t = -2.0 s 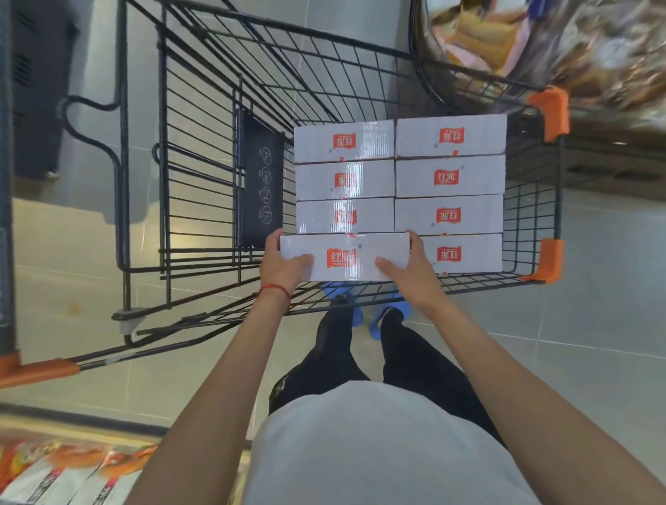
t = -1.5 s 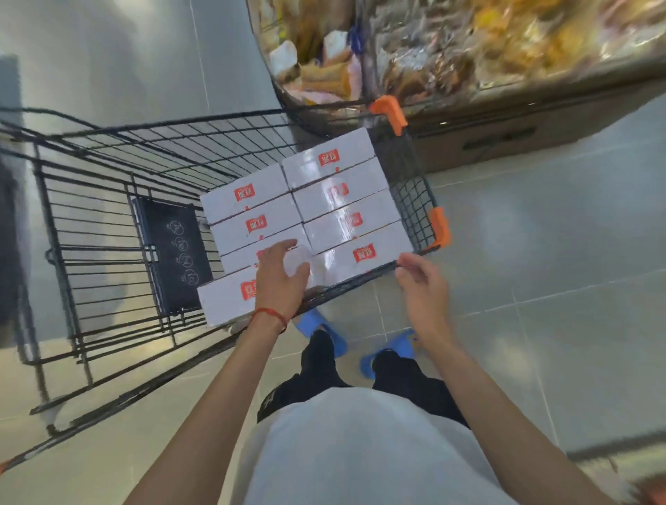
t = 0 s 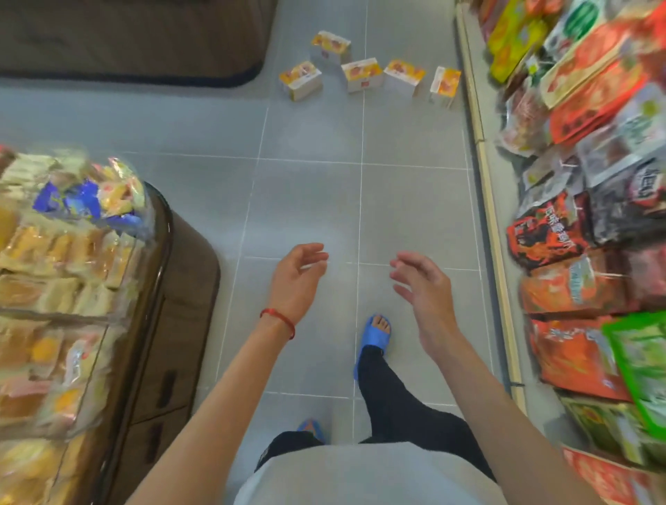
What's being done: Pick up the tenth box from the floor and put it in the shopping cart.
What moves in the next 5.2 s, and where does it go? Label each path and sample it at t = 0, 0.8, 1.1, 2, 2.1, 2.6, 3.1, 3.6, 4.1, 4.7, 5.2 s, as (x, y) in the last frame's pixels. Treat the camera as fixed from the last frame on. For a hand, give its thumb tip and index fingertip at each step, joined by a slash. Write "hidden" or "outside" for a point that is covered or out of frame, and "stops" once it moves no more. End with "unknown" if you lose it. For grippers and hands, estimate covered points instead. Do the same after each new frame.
white and orange snack box: (362, 74) (362, 74) (362, 74) (362, 74) (362, 74) (362, 74) (361, 74) (358, 66) (357, 63) (359, 2) outside
left hand: (320, 265)/(322, 248) (366, 35)/(369, 27) outside outside outside (354, 41)/(353, 45) (361, 74)/(349, 73) (353, 62)/(345, 65) (349, 53)/(339, 57) outside outside
right hand: (397, 267)/(395, 259) (414, 27)/(412, 24) outside outside outside (382, 37)/(383, 40) (372, 76)/(379, 66) (368, 60)/(370, 56) (364, 53)/(370, 50) outside outside

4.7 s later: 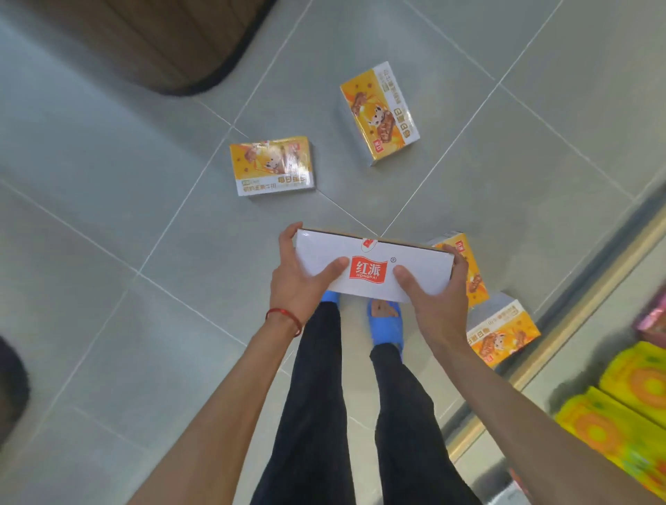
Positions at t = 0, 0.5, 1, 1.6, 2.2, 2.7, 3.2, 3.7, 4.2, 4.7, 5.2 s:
white and orange snack box: (373, 266) (277, 369) outside outside outside outside outside outside outside outside outside
left hand: (346, 259)/(304, 228) (206, 442)/(129, 415) outside outside outside outside outside outside outside outside outside
right hand: (399, 269)/(440, 246) (308, 457)/(322, 361) outside outside outside outside outside outside outside outside outside

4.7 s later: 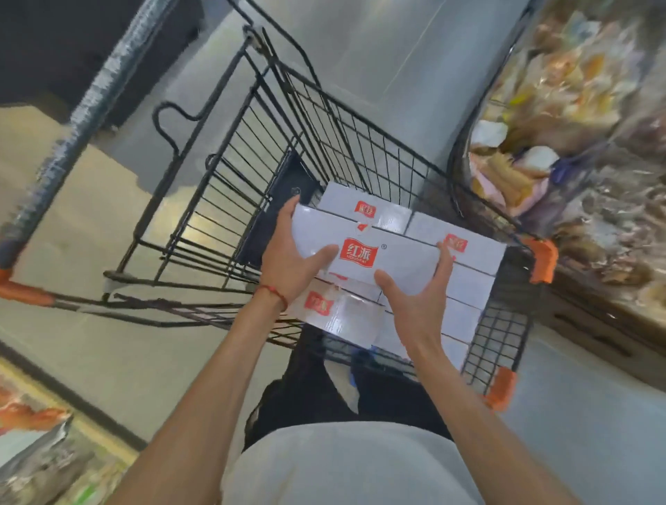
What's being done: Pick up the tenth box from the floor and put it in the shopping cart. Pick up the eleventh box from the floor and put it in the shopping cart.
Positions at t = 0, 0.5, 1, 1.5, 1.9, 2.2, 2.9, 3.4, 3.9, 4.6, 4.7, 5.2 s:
white and orange snack box: (364, 248) (345, 270) (344, 270) (339, 253) (339, 253) (339, 253) hidden hidden hidden hidden hidden hidden
left hand: (337, 249)/(298, 200) (324, 258)/(302, 226) (322, 259)/(305, 231) (401, 300)/(407, 281) (583, 490)/(608, 489) outside outside outside outside outside outside outside
right hand: (377, 271)/(439, 242) (351, 278)/(403, 263) (358, 280)/(399, 266) (450, 372)/(460, 361) outside outside outside outside outside outside outside outside

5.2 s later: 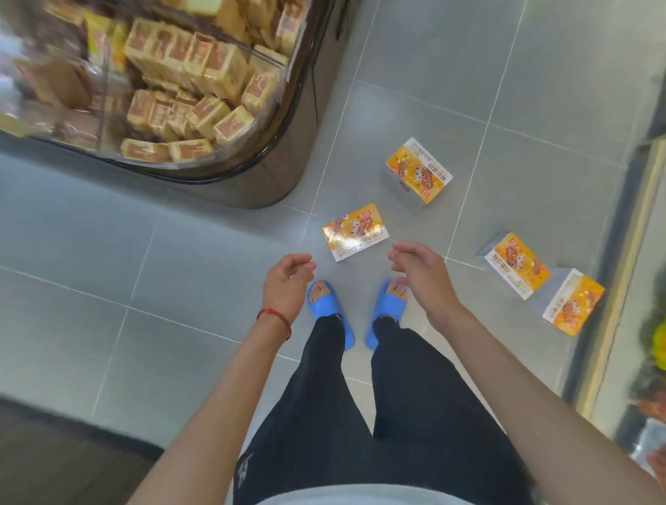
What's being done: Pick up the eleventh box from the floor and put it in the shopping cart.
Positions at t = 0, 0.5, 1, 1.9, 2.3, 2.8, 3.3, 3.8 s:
white and orange snack box: (355, 232) (355, 232) (353, 232) (337, 242) (318, 262) (326, 305) outside outside
left hand: (308, 269)/(312, 260) (327, 249)/(328, 245) (333, 224)/(326, 234) (288, 234)/(310, 237) (248, 256)/(266, 268) (269, 364)/(269, 352) outside outside
right hand: (393, 255)/(390, 248) (385, 227)/(383, 226) (374, 217)/(381, 216) (354, 203)/(359, 214) (328, 212)/(342, 212) (326, 260)/(315, 245) outside/(286, 483) outside

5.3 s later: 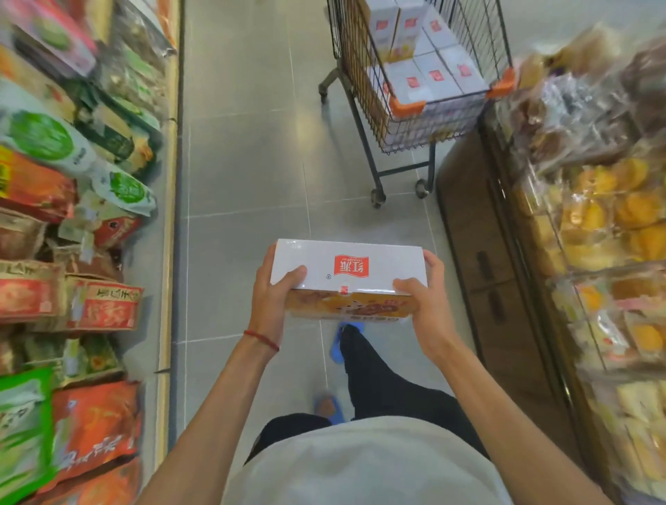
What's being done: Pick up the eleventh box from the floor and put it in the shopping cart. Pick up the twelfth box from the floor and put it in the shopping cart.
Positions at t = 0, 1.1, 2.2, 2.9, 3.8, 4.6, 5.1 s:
white and orange snack box: (350, 277) outside outside outside outside hidden hidden
left hand: (307, 267)/(300, 249) outside outside outside outside (402, 234)/(406, 247) (413, 482)/outside
right hand: (395, 283)/(411, 254) outside outside outside/(444, 4) (374, 37)/(380, 40) (326, 251)/(329, 262) (311, 483)/(313, 500)

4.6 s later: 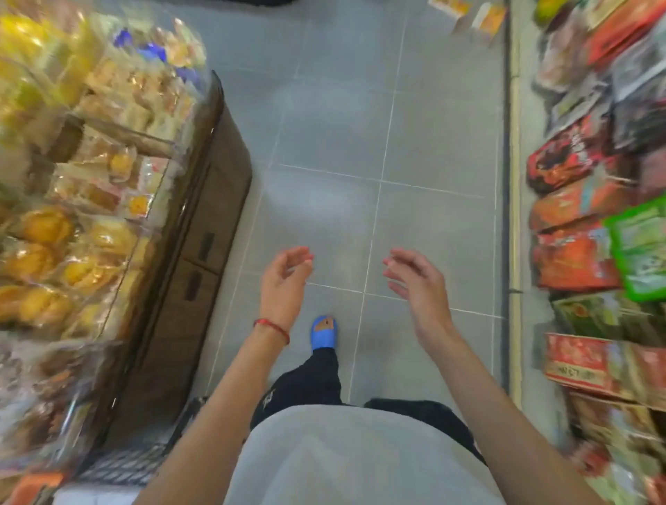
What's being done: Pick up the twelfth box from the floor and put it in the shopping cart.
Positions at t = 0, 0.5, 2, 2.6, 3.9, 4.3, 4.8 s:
white and orange snack box: (450, 6) (450, 6) (450, 6) (450, 6) (447, 11) (447, 2) outside
left hand: (307, 267)/(308, 252) (369, 102)/(376, 86) outside outside outside outside outside
right hand: (390, 266)/(390, 254) (439, 116)/(438, 108) outside outside (467, 7)/(462, 14) outside/(462, 4) outside

